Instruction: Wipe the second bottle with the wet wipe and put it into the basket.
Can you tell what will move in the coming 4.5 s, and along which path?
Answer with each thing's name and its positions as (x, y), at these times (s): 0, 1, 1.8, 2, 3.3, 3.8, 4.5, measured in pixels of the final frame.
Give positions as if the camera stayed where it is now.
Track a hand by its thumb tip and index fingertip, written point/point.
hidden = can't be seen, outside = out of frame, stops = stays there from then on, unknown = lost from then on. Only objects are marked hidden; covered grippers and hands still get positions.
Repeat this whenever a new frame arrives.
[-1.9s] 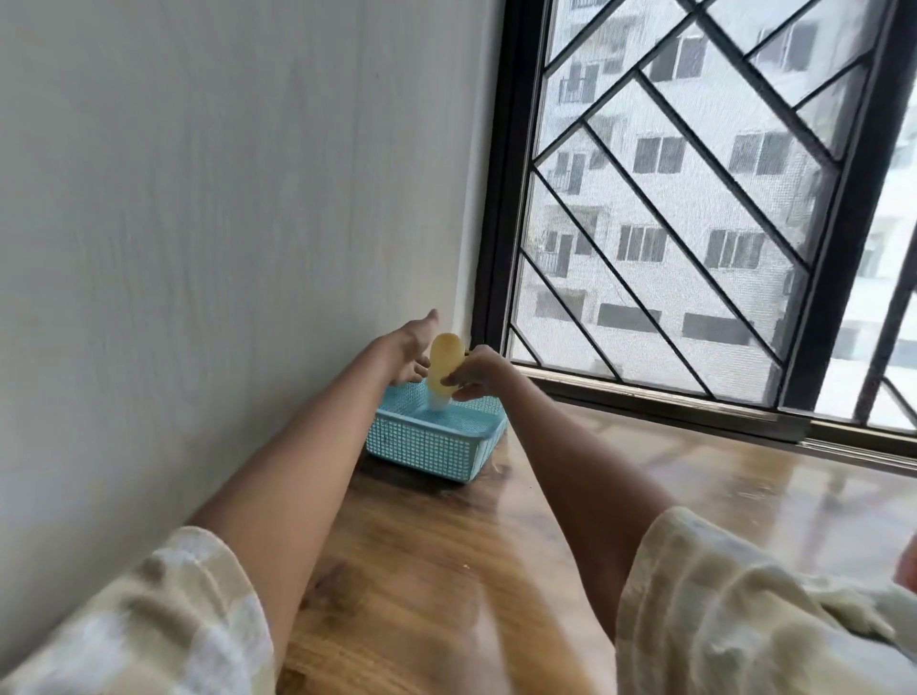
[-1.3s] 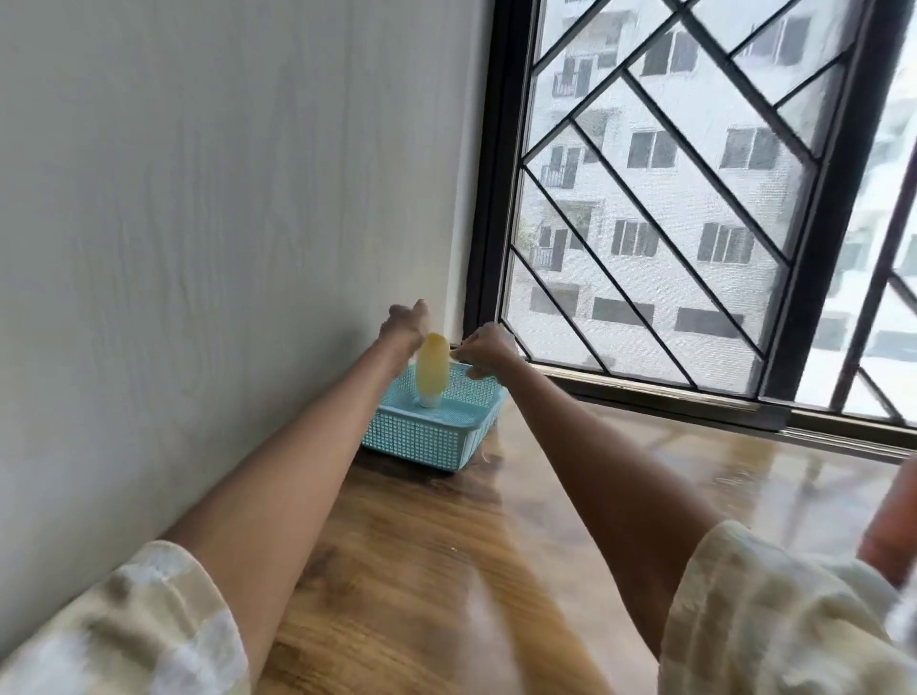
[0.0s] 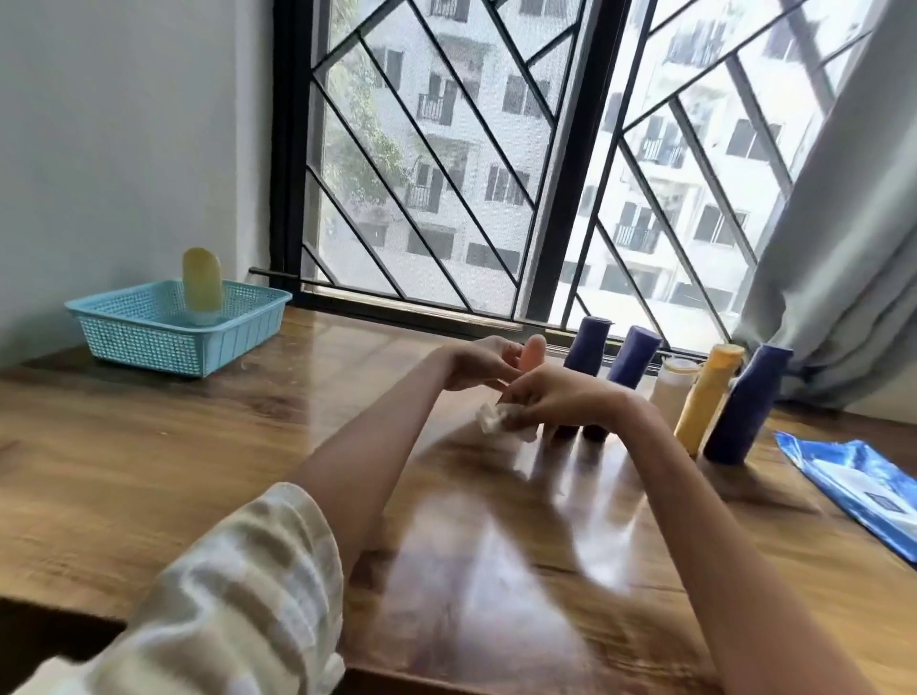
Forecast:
pink squeeze bottle: (529, 368) (457, 327) (455, 328) (452, 333) (455, 365) (458, 342) (435, 331)
white wet wipe: (504, 420) (463, 316) (454, 316) (445, 326) (446, 331) (475, 323) (447, 314)
left hand: (534, 393)/(538, 383) (450, 295)/(481, 321) (442, 297)/(478, 322) (438, 298)/(463, 337) (458, 337)/(460, 350) (450, 307)/(462, 331) (430, 311)/(450, 308)
right hand: (495, 417)/(497, 422) (462, 314)/(469, 317) (454, 335)/(456, 323) (453, 339)/(453, 335) (457, 338)/(453, 337) (455, 342)/(468, 321) (451, 340)/(447, 321)

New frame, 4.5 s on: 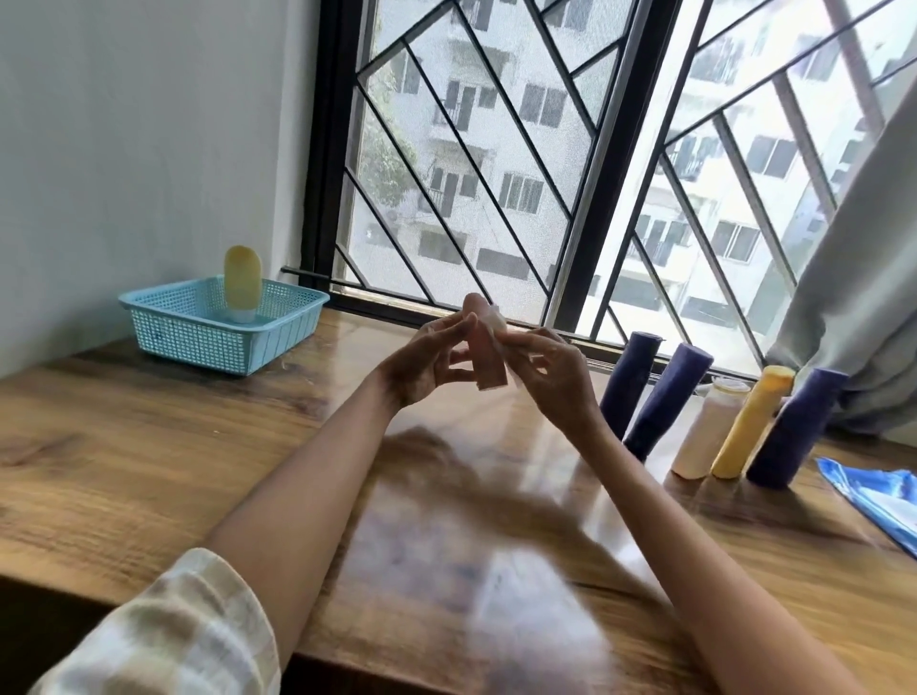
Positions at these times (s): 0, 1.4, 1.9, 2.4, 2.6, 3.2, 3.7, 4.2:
pink squeeze bottle: (483, 341) (479, 365) (477, 371) (493, 379) (484, 366) (471, 357) (473, 358) (479, 363)
white wet wipe: (496, 324) (480, 353) (486, 329) (512, 320) (492, 326) (480, 357) (465, 396) (482, 390)
left hand: (485, 322)/(498, 318) (488, 340)/(499, 361) (491, 345)/(501, 358) (508, 347)/(513, 362) (491, 332)/(505, 348) (480, 333)/(491, 346) (488, 332)/(488, 364) (489, 333)/(494, 362)
right hand: (499, 350)/(495, 331) (488, 361)/(480, 357) (489, 353)/(477, 323) (517, 337)/(514, 316) (499, 352)/(494, 336) (492, 369)/(483, 351) (469, 394)/(461, 388) (496, 371)/(489, 375)

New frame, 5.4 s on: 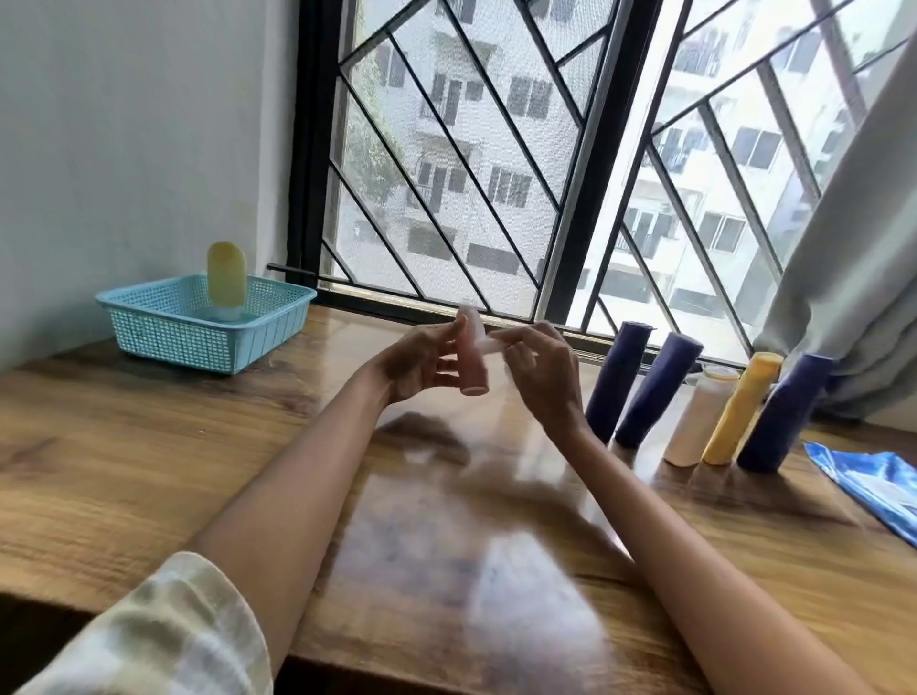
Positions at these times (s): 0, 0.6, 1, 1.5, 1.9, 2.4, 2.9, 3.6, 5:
pink squeeze bottle: (471, 351) (483, 363) (465, 344) (494, 347) (490, 352) (462, 353) (493, 367) (474, 348) (468, 326)
white wet wipe: (489, 344) (501, 326) (487, 346) (519, 344) (505, 347) (470, 379) (493, 327) (472, 365) (485, 360)
left hand: (467, 321)/(485, 341) (474, 332)/(496, 342) (453, 321)/(473, 325) (486, 316)/(499, 338) (511, 332)/(500, 344) (471, 331)/(466, 342) (494, 337)/(507, 347) (469, 322)/(482, 317) (455, 303)/(465, 291)
right hand: (509, 346)/(492, 335) (515, 333)/(512, 316) (501, 350)/(488, 338) (492, 355)/(517, 335) (498, 348)/(504, 339) (479, 379)/(476, 375) (500, 343)/(497, 325) (491, 360)/(478, 349) (488, 356)/(485, 347)

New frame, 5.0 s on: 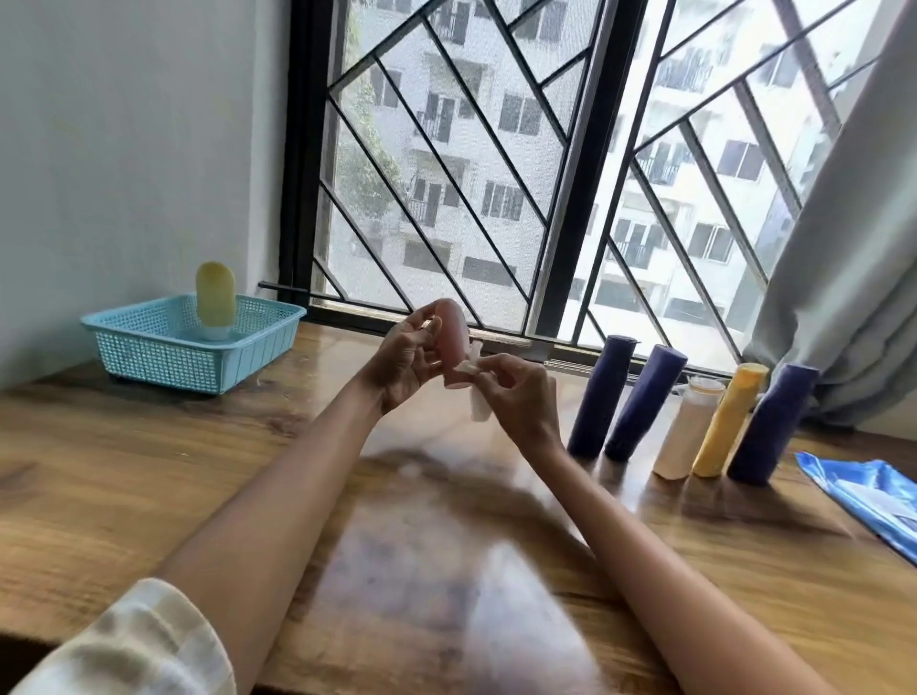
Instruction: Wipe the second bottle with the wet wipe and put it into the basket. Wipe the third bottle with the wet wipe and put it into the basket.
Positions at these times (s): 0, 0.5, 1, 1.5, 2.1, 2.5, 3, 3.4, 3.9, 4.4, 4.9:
pink squeeze bottle: (453, 342) (472, 344) (455, 347) (458, 363) (338, 286) (259, 291) (245, 305) stops
white wet wipe: (473, 375) (484, 387) (480, 438) (479, 452) (479, 452) (479, 452) (479, 452) (479, 452) (479, 452) (493, 454) (532, 445)
left hand: (441, 319)/(451, 307) (465, 322)/(456, 294) (447, 330)/(448, 303) (443, 345)/(468, 332) (325, 262)/(334, 252) (236, 250)/(252, 278) (224, 253)/(240, 290) (223, 257)/(240, 296) (351, 282)/(358, 274) (478, 393)/(487, 384) (592, 382)/(576, 353)
right hand: (474, 371)/(471, 363) (490, 380)/(487, 374) (473, 420)/(471, 432) (475, 375)/(489, 383) (339, 294)/(348, 296) (260, 297)/(271, 300) (251, 306)/(265, 307) (257, 314)/(272, 310) (358, 351)/(361, 353) (496, 463)/(465, 439) (530, 447)/(540, 432)

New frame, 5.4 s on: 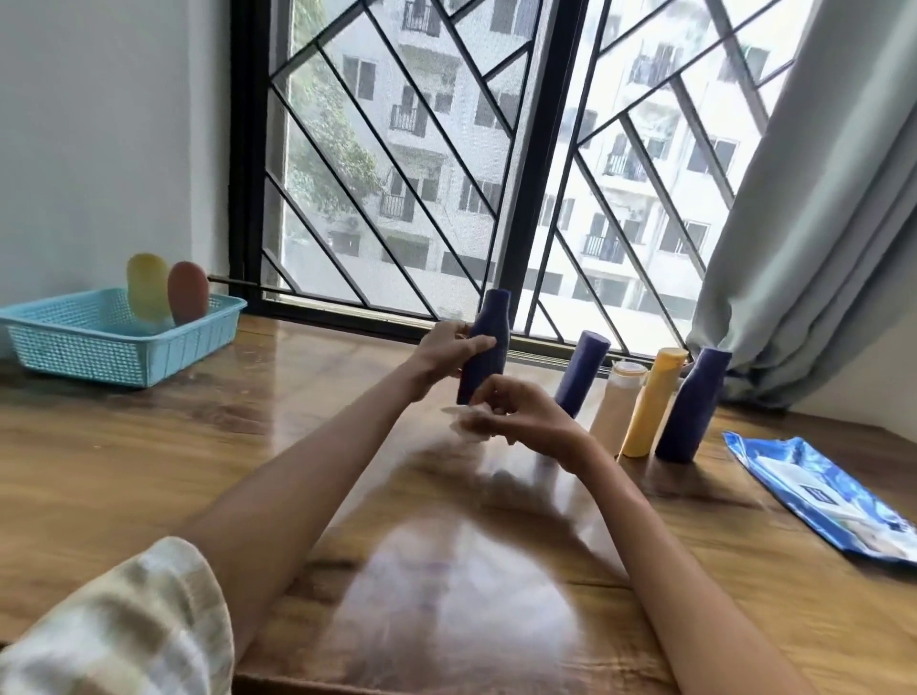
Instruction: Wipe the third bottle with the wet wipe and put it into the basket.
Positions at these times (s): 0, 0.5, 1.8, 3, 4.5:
white wet wipe: (470, 421) (440, 329) (467, 317) (441, 298) (401, 348)
dark blue bottle: (484, 347) (416, 352) (423, 378) (400, 344) (382, 325)
left hand: (494, 342)/(489, 346) (413, 322)/(440, 337) (433, 365)/(448, 348) (401, 329)/(433, 318) (382, 316)/(404, 303)
right hand: (464, 418)/(473, 410) (451, 318)/(444, 319) (460, 322)/(462, 312) (435, 300)/(438, 286) (396, 352)/(393, 339)

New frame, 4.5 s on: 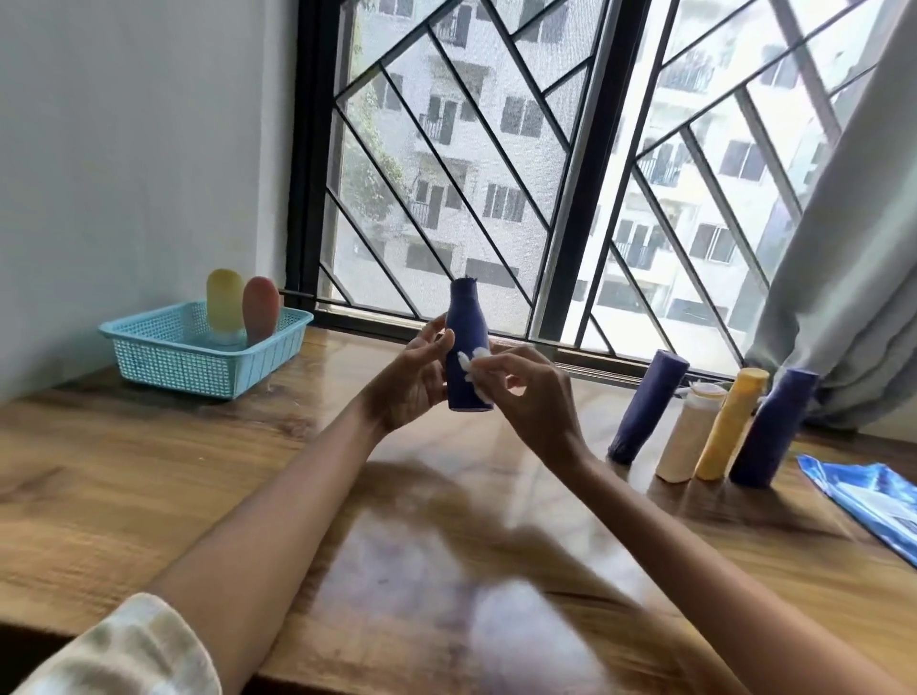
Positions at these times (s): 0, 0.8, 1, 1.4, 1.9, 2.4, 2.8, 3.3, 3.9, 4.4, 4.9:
white wet wipe: (473, 365) (472, 326) (497, 346) (468, 380) (495, 367) (487, 365) (511, 352) (504, 321) (497, 336) (507, 343) (502, 353)
dark blue bottle: (467, 345) (474, 363) (479, 355) (467, 364) (479, 365) (485, 361) (493, 371) (497, 383) (494, 384) (486, 364) (484, 364)
left hand: (467, 336)/(478, 321) (478, 347)/(482, 331) (478, 344)/(487, 328) (453, 356)/(475, 349) (470, 352)/(485, 360) (495, 353)/(501, 353) (501, 363)/(511, 363) (509, 372)/(517, 382) (505, 372)/(515, 382) (489, 344)/(507, 356) (485, 345)/(503, 358)
right hand: (476, 371)/(472, 359) (471, 331)/(474, 323) (496, 337)/(495, 331) (472, 388)/(468, 382) (492, 365)/(497, 355) (487, 370)/(491, 354) (508, 341)/(509, 336) (506, 316)/(510, 313) (502, 349)/(502, 338) stops

